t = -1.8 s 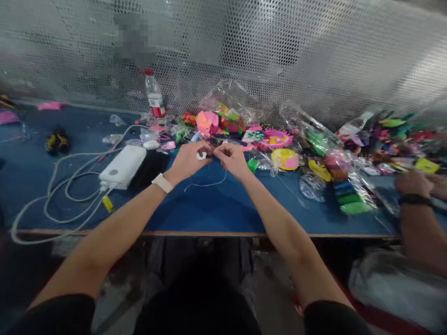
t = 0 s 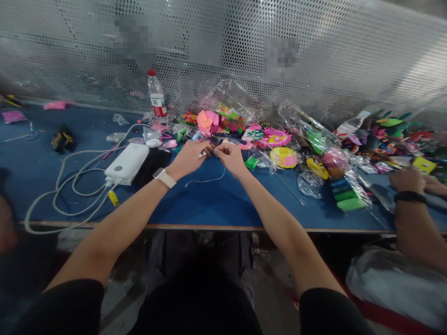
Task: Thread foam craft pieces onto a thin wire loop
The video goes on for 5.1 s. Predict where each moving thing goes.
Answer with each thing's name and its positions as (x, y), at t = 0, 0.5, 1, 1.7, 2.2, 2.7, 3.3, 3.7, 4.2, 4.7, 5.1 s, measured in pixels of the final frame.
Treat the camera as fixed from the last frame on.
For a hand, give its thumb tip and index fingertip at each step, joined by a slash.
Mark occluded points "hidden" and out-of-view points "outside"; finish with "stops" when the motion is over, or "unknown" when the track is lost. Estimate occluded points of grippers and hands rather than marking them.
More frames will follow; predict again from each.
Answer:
left hand: (207, 155)/(212, 154) (213, 151)/(206, 156) (213, 148)/(210, 145) (212, 149)/(212, 152) (210, 158)/(212, 152) (213, 146)/(204, 155) (211, 149)/(211, 147) (211, 148)/(210, 151) (211, 150)/(211, 155) (207, 157)/(208, 156) (211, 156)/(204, 158)

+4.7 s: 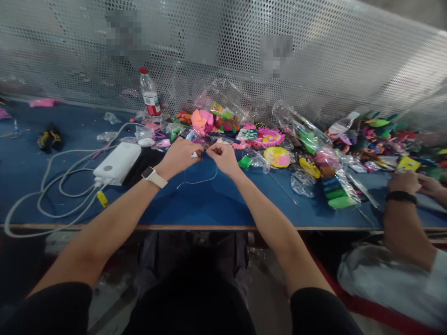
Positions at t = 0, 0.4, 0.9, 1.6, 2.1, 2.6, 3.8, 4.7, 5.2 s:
left hand: (200, 157)/(202, 155) (205, 156)/(197, 158) (205, 148)/(195, 158) stops

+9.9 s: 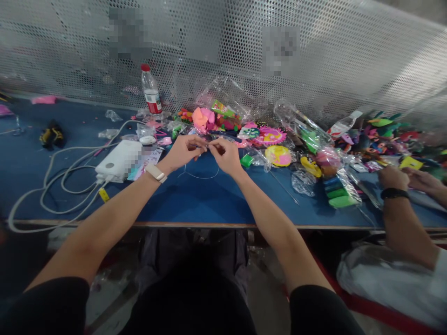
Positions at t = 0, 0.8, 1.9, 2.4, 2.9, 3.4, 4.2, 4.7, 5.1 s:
left hand: (206, 151)/(206, 148) (206, 145)/(197, 156) (206, 147)/(207, 149) (206, 153)/(206, 149) (206, 147)/(204, 151) (206, 146)/(205, 144) (204, 148)/(206, 148) (205, 149)/(204, 152) (203, 154)/(205, 153)

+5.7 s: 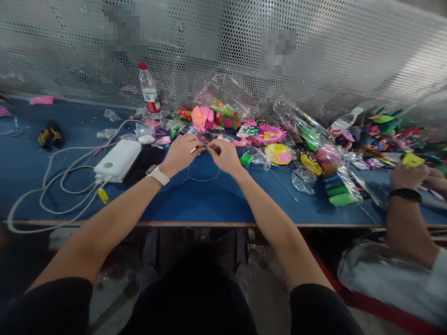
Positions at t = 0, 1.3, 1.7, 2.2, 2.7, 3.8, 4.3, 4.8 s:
thin wire loop: (204, 166) (207, 164) (204, 163) (205, 165) (206, 169) (209, 179) (214, 179) (216, 179)
left hand: (205, 147)/(202, 152) (205, 147)/(205, 156) (203, 152)/(203, 156) (202, 147)/(204, 152) (202, 155)/(203, 159) (207, 165)/(206, 169) (211, 165)/(209, 168) (213, 165)/(211, 169)
right hand: (208, 149)/(206, 152) (209, 146)/(205, 149) (209, 150)/(208, 153) (209, 148)/(207, 151) (210, 154)/(207, 157) (275, 176)/(279, 179) unknown

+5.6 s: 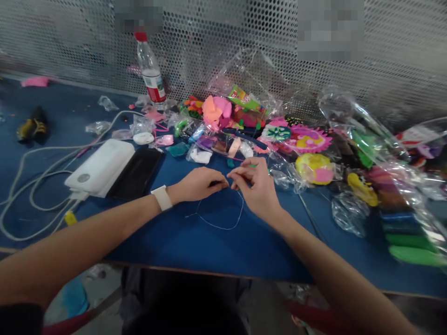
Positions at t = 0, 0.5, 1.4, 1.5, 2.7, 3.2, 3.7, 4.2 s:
thin wire loop: (221, 207) (220, 211) (218, 214) (220, 215) (221, 219) (219, 216) stops
straight thin wire strand: (250, 163) (251, 161) (263, 152) (265, 154) (263, 145) (260, 167) (256, 166) (247, 167)
left hand: (223, 185)/(224, 189) (220, 181)/(228, 174) (221, 192)/(218, 196) (221, 193)/(219, 196) (223, 192)/(216, 199) (227, 194)/(224, 197) (223, 191)/(224, 204) (227, 194)/(217, 199)
right hand: (232, 173)/(235, 163) (229, 180)/(226, 181) (225, 186)/(228, 188) (225, 186)/(228, 187) (224, 189)/(225, 191) (228, 189)/(226, 192) (226, 191)/(224, 191) (226, 189)/(219, 190)

